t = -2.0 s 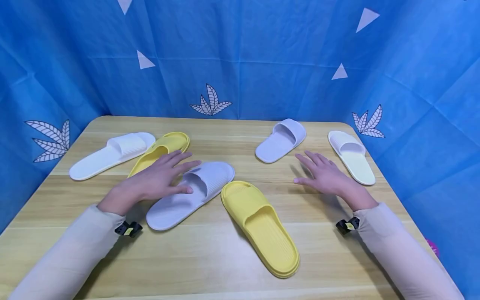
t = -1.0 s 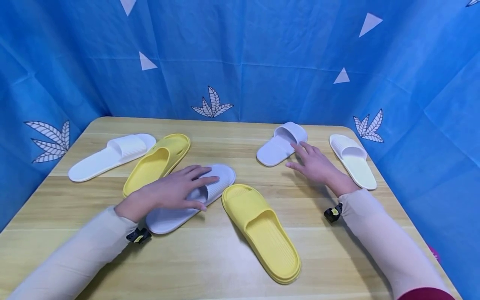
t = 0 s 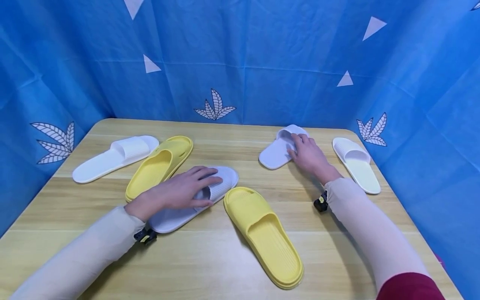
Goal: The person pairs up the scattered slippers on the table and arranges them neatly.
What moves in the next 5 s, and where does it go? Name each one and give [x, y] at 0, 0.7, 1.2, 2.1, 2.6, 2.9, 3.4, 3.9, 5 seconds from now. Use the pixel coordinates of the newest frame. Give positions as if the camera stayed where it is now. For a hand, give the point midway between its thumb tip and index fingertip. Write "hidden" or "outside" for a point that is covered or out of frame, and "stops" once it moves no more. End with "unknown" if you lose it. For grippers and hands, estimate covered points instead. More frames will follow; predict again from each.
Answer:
lavender fabric slipper: [196, 197] [197, 193] [201, 187] [209, 178] [213, 175] [217, 171] [228, 166] [237, 162] [258, 157]
lavender fabric slipper: [283, 148] [284, 150] [285, 150] [286, 151] [288, 155] [289, 157] [292, 161] [295, 164] [299, 165]
left hand: [214, 192] [216, 185] [218, 178] [226, 168] [229, 166] [234, 162] [243, 156] [251, 151] [271, 140]
right hand: [288, 141] [295, 139] [284, 137] [278, 134] [278, 138] [279, 139] [280, 143] [281, 146] [287, 146]

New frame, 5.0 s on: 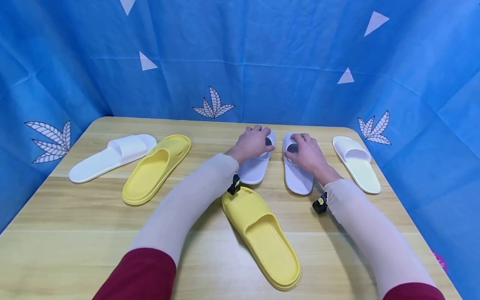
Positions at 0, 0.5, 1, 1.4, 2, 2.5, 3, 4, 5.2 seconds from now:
lavender fabric slipper: [257, 157] [263, 160] [271, 164] [273, 167] [276, 170] [279, 173] stops
lavender fabric slipper: [299, 164] [301, 166] [303, 166] [304, 168] [309, 171] [311, 174] stops
left hand: [270, 139] [276, 144] [279, 146] [282, 151] [289, 160] [292, 163] [291, 163] [272, 157] [233, 160]
right hand: [286, 145] [288, 146] [289, 148] [292, 151] [295, 155] [297, 158] [297, 158] [289, 157] [266, 180]

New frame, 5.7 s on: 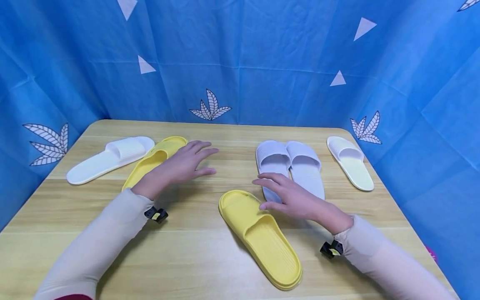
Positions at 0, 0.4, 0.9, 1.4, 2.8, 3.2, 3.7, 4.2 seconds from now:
yellow rubber slipper: [260, 237] [260, 237] [260, 237] [260, 236] [260, 236] [259, 236] [257, 233] [255, 227]
left hand: [213, 160] [195, 160] [178, 158] [170, 157] [168, 159] [168, 159] stops
right hand: [254, 196] [249, 207] [244, 218] [241, 226] [238, 231] [238, 230] [236, 225] [233, 217]

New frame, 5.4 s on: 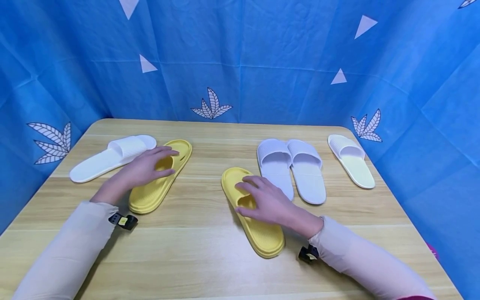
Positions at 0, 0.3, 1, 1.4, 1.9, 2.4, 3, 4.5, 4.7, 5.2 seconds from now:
yellow rubber slipper: [161, 174] [162, 175] [163, 176] [166, 178] [169, 179] [175, 179] [185, 176] [203, 172] [206, 171] [210, 170]
yellow rubber slipper: [253, 210] [251, 207] [249, 198] [247, 194] [246, 189] [245, 184] [244, 179] [241, 172] stops
left hand: [172, 163] [172, 163] [173, 164] [177, 165] [180, 166] [185, 165] [196, 163] [215, 157] [217, 156] [220, 153]
right hand: [233, 198] [232, 193] [232, 185] [230, 180] [229, 175] [229, 169] [228, 164] [227, 157] stops

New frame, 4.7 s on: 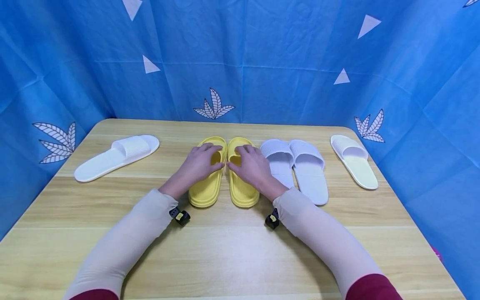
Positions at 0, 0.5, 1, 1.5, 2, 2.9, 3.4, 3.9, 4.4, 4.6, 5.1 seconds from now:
left hand: [219, 156] [222, 153] [223, 155] [224, 155] [224, 156] [223, 155] [224, 157] [218, 155] [206, 154] [201, 156] [187, 155]
right hand: [229, 157] [229, 154] [232, 156] [234, 157] [236, 157] [238, 159] [245, 158] [254, 156] [271, 152] [276, 153] [291, 152]

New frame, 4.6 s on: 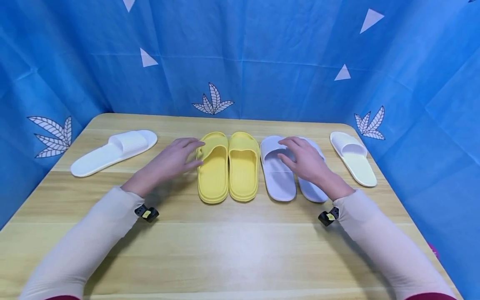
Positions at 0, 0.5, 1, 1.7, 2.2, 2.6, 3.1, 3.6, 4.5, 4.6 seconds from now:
left hand: [199, 152] [185, 152] [168, 150] [154, 150] [149, 150] [145, 150] [139, 149] [137, 146] stops
right hand: [276, 150] [290, 149] [305, 147] [323, 146] [332, 146] [335, 146] stops

